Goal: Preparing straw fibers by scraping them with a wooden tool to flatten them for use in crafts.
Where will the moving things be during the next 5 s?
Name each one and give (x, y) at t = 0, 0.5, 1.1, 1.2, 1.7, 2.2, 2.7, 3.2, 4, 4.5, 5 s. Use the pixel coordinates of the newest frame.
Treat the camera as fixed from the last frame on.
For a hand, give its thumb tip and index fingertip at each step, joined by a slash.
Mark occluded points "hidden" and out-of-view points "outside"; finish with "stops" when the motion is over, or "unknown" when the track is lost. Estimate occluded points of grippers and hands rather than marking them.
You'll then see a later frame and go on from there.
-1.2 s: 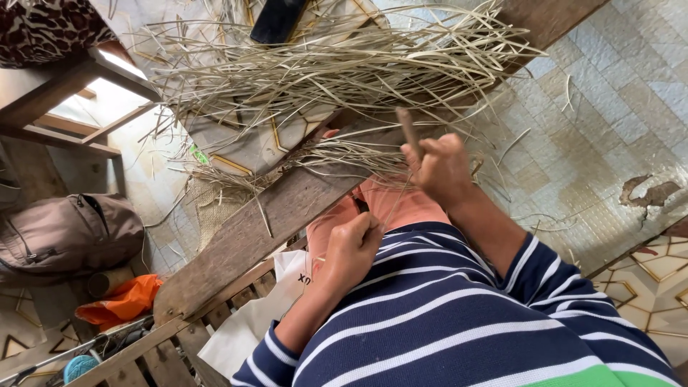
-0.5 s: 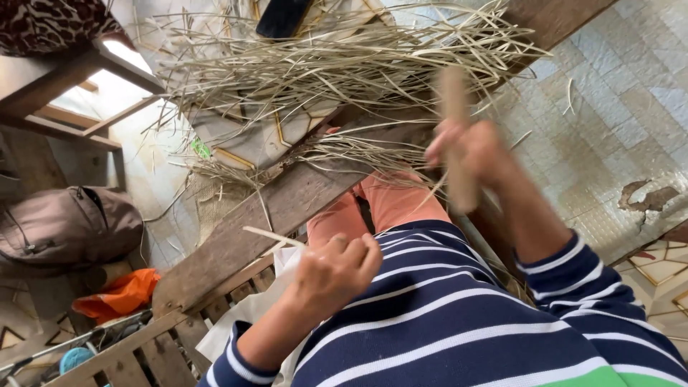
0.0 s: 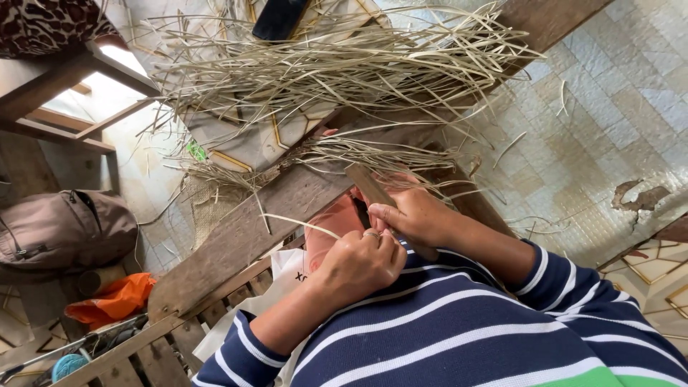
flat wooden scraping tool: (385, 204) (515, 85) (427, 189) (411, 196) (549, 88) (414, 182) (421, 183) (399, 215) (457, 225) (466, 239) (600, 231)
single pale straw strip: (316, 228) (405, 202) (389, 212) (387, 213) (448, 190) (390, 208) (288, 233) (316, 222) (366, 211) (362, 214) (557, 293)
left hand: (387, 239)/(389, 245) (346, 263)/(343, 284) (372, 222)/(368, 238) (376, 224)/(370, 236) (353, 266)/(352, 282) (369, 211)/(376, 205) (370, 201)/(377, 198) (401, 225)/(411, 225) (301, 168)/(317, 171) (277, 165)/(294, 167) (408, 196)/(398, 144)
right hand: (371, 204)/(384, 223) (504, 91)/(503, 111) (408, 195)/(387, 194) (389, 209)/(380, 206) (530, 94)/(520, 113) (403, 209)/(408, 217) (407, 206)/(401, 200) (415, 222)/(407, 210) (448, 239)/(454, 237) (464, 258)/(471, 258) (563, 222)/(568, 218)

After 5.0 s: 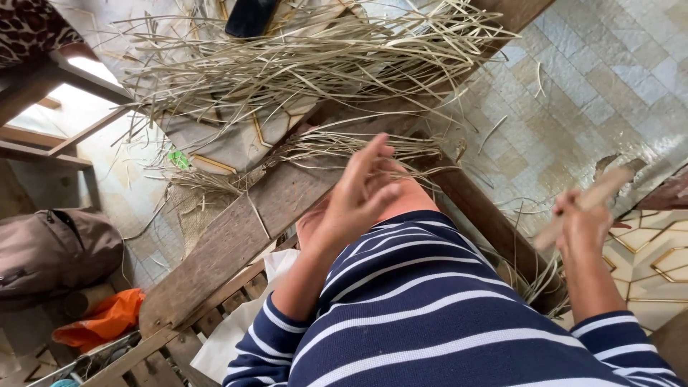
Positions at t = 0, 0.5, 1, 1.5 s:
flat wooden scraping tool: (584, 205) (570, 268) (559, 315) (515, 202)
left hand: (395, 184)/(381, 133) (381, 185)/(382, 167) (366, 187)/(367, 175) (352, 205)/(355, 193)
right hand: (548, 199)/(553, 195) (514, 316)/(519, 316) (541, 318)/(548, 321) (497, 216)/(499, 219)

